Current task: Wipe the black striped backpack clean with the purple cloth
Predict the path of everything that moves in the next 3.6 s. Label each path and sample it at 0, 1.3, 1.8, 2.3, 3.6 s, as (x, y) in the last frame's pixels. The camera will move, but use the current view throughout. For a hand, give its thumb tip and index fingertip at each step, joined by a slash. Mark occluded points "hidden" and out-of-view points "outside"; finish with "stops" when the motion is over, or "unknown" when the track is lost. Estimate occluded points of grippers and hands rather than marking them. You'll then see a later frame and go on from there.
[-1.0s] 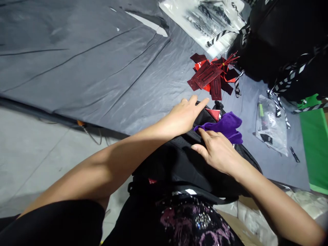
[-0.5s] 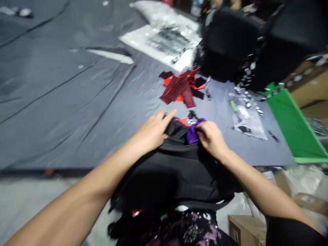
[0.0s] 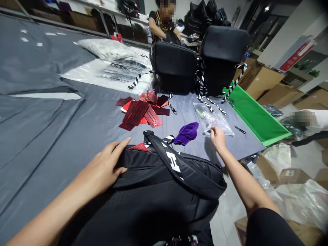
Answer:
black backpack with striped straps: (149, 195) hidden hidden hidden (142, 222)
small black and pink tag: (209, 133) (208, 133) (210, 138) (203, 162) hidden
right hand: (212, 132)/(209, 130) (205, 136)/(206, 135) (211, 141)/(210, 142) (210, 160)/(207, 159) (137, 172)/(138, 179)

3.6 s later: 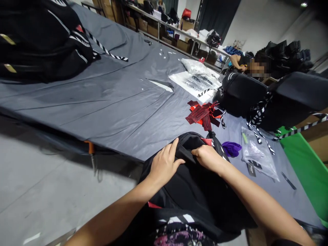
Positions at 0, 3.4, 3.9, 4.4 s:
black backpack with striped straps: (192, 188) outside outside hidden
stack of black backpacks: (41, 44) (41, 44) (41, 44) outside
left hand: (182, 159)/(178, 139) (104, 99)/(92, 92) (53, 68)/(13, 53) (60, 74)/(47, 72)

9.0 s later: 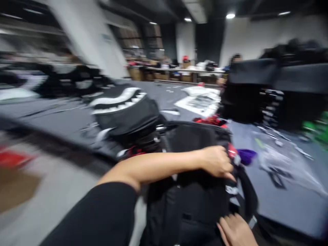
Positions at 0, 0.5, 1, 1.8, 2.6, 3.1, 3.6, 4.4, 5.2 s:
black backpack with striped straps: (195, 181) (202, 160) (199, 185) (192, 171) (191, 169) (197, 164) (189, 171) (188, 161) (188, 160)
purple cloth: (247, 156) (247, 156) (247, 156) (247, 156) (239, 152) (255, 159) (289, 174) (226, 165) (220, 165)
left hand: (232, 181)/(220, 169) (242, 173)/(231, 165) (221, 162)/(214, 158) (219, 166)/(212, 165) (218, 164)/(212, 163) (218, 165)/(212, 165) (220, 159)/(213, 160) (215, 158)/(211, 159) (216, 158)/(211, 160)

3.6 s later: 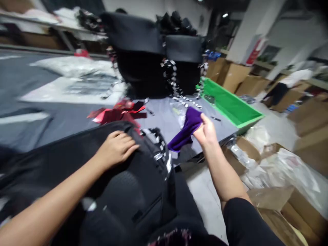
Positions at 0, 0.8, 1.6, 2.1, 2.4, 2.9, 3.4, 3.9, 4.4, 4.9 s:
black backpack with striped straps: (100, 188) (102, 174) (102, 172) (101, 172) (101, 172) (99, 171) (100, 167) stops
purple cloth: (187, 128) (149, 148) (143, 151) (148, 145) (151, 146) (150, 143) (148, 145) (146, 143) (139, 141) (141, 138)
right hand: (201, 113)/(194, 115) (149, 156)/(147, 148) (157, 153)/(155, 143) (148, 152)/(152, 133) (147, 151)/(152, 134) (145, 149)/(151, 130) (140, 147)/(146, 127) (143, 147)/(148, 129) (156, 138)/(156, 140) (156, 140)/(158, 138)

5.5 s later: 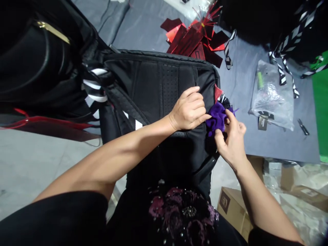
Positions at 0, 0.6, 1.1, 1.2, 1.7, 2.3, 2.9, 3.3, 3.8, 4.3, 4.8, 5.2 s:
black backpack with striped straps: (161, 113) (161, 106) (160, 107) (159, 104) (158, 105) (156, 101) (161, 109) (157, 102) (159, 104) (156, 102) (163, 116) (167, 136)
purple cloth: (218, 118) (218, 122) (219, 120) (219, 115) (215, 119) (216, 116) (218, 124) (218, 116) (217, 123) (214, 112) (233, 115) (251, 118)
left hand: (209, 116)/(200, 114) (211, 115)/(202, 111) (209, 116)/(201, 112) (209, 116)/(201, 112) (209, 116)/(203, 111) (210, 115)/(202, 113) (210, 115)/(201, 113) (209, 115)/(202, 113) (208, 115)/(200, 114) (210, 114)/(199, 113) (207, 113)/(199, 112) (205, 131)/(194, 112)
right hand: (212, 126)/(219, 103) (201, 135)/(220, 115) (205, 128)/(221, 107) (202, 127)/(221, 106) (215, 134)/(215, 122) (201, 129)/(201, 118) (204, 129)/(203, 117) (199, 128)/(202, 118) (208, 130)/(206, 124) (208, 116)/(220, 105) unknown

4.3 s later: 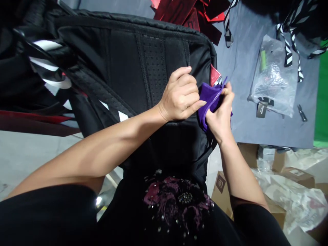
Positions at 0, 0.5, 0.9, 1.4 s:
black backpack with striped straps: (143, 92) (153, 108) (158, 131) (188, 187)
purple cloth: (211, 103) (232, 106) (251, 109) (251, 109)
left hand: (206, 106)/(194, 105) (204, 104)/(194, 104) (200, 125)/(187, 103) (175, 195)/(156, 168)

